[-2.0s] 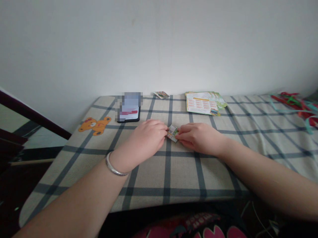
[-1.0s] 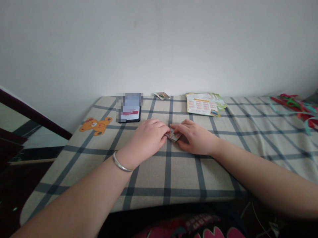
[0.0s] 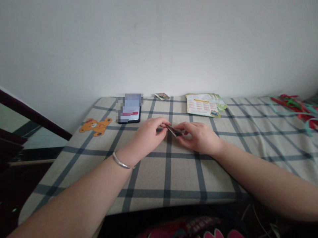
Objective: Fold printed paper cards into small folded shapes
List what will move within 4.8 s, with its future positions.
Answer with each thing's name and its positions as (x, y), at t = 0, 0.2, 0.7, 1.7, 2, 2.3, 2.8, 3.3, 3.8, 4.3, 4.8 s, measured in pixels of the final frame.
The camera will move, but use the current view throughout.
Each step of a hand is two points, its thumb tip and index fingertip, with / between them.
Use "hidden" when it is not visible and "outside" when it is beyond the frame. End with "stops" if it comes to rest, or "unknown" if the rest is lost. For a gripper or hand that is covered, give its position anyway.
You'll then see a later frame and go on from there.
small folded printed paper: (174, 132) (174, 130) (175, 129) (175, 128) (176, 126) (177, 128) (176, 128) (178, 125) (174, 128) (177, 130) (177, 129)
left hand: (166, 128)/(170, 125) (167, 128)/(171, 126) (167, 127)/(168, 127) (169, 126)/(167, 129) (169, 126)/(170, 121) (171, 125)/(172, 125) (171, 126)/(172, 129) (172, 126)/(169, 124) (170, 126)/(167, 128) (173, 129)/(174, 130) (173, 130)/(175, 131)
right hand: (179, 138)/(175, 131) (181, 135)/(177, 131) (180, 133)/(181, 133) (182, 131)/(183, 132) (182, 130)/(187, 132) (181, 131)/(186, 132) (182, 130)/(186, 132) (182, 124)/(187, 128) (179, 128)/(184, 130) (180, 131)/(181, 131) (180, 130)/(181, 131)

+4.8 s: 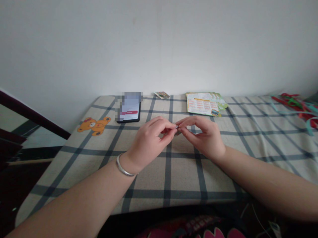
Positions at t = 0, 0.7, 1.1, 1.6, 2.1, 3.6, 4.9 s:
left hand: (174, 129)/(175, 131) (173, 130)/(173, 134) (171, 132)/(171, 138) (171, 132)/(171, 137) (170, 132)/(169, 137) (172, 129)/(174, 127) (168, 136)/(167, 135)
right hand: (180, 129)/(181, 131) (179, 132)/(179, 132) (177, 133)/(177, 135) (177, 133)/(178, 135) (177, 135)/(177, 137) (180, 129)/(182, 131) (180, 135)/(180, 135)

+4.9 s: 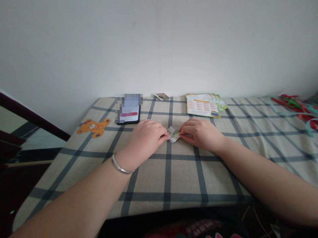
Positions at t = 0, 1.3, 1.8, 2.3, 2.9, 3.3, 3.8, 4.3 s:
left hand: (168, 137)/(167, 137) (166, 131)/(166, 133) (166, 131)/(167, 133) (166, 130)/(171, 126) (168, 131)/(171, 131) (168, 135)/(172, 135) (166, 139)/(173, 135) (165, 140)/(172, 136)
right hand: (180, 137)/(180, 137) (182, 131)/(177, 132) (178, 134)/(175, 134) (179, 132)/(173, 131) (178, 130)/(173, 129) (177, 131)/(173, 129) (177, 130)/(173, 129) (178, 132)/(173, 134)

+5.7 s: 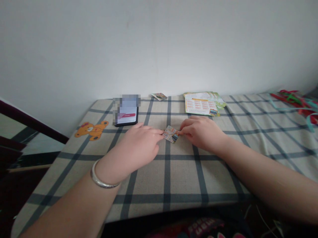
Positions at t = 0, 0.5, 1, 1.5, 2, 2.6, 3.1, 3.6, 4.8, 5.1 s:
small folded printed paper: (171, 134) (171, 134) (169, 135) (167, 137) (170, 145) (170, 147) (173, 131) (174, 141) (171, 130) (169, 134)
left hand: (156, 142)/(166, 139) (154, 135)/(164, 137) (161, 131)/(165, 126) (163, 135)/(169, 127) (166, 141)/(169, 133) (168, 139)/(170, 134) (166, 132)/(171, 131) (167, 139)/(171, 141) (163, 132)/(165, 133) (161, 134)/(164, 135)
right hand: (184, 133)/(180, 136) (186, 131)/(179, 134) (179, 133)/(178, 133) (178, 136)/(176, 137) (176, 135)/(175, 136) (175, 145)/(173, 141) (180, 132)/(178, 133) (176, 143)/(177, 142) (179, 133)/(178, 132) (177, 138)/(176, 140)

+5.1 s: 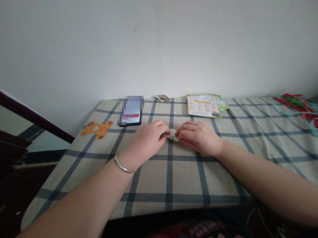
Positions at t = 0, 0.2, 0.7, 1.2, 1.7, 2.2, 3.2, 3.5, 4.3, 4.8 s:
left hand: (164, 135)/(167, 136) (167, 139)/(168, 139) (169, 141)/(168, 143) (168, 140)/(167, 142) (169, 139)/(166, 142) (170, 135)/(166, 139) (170, 135)/(166, 139) (170, 135)/(165, 138) (171, 140)/(171, 143) (171, 140)/(169, 140)
right hand: (180, 139)/(178, 141) (180, 142)/(178, 143) (182, 141)/(181, 142) (183, 138)/(182, 139) (182, 136)/(184, 138) (181, 133)/(185, 136) (178, 137)/(181, 138) (179, 137)/(179, 137) (180, 133)/(182, 134) (179, 133)/(184, 135)

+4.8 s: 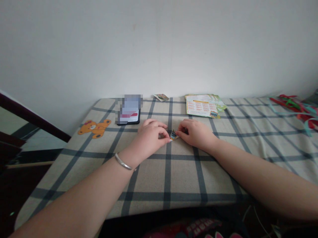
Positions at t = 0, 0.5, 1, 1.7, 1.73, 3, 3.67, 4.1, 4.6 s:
left hand: (169, 139)/(167, 139) (170, 139)/(174, 139) (170, 139)/(174, 140) (169, 140)/(176, 138) (170, 140)/(176, 139) (169, 143)/(175, 141) (165, 144)/(169, 145) (166, 144)/(169, 144) (166, 141)/(168, 142)
right hand: (178, 132)/(182, 134) (177, 132)/(181, 133) (182, 134)/(181, 134) (181, 134)/(179, 135) (181, 134)/(179, 135) (185, 136)/(181, 138) (191, 135)/(186, 138) (192, 135)/(190, 139) (183, 135)/(182, 133)

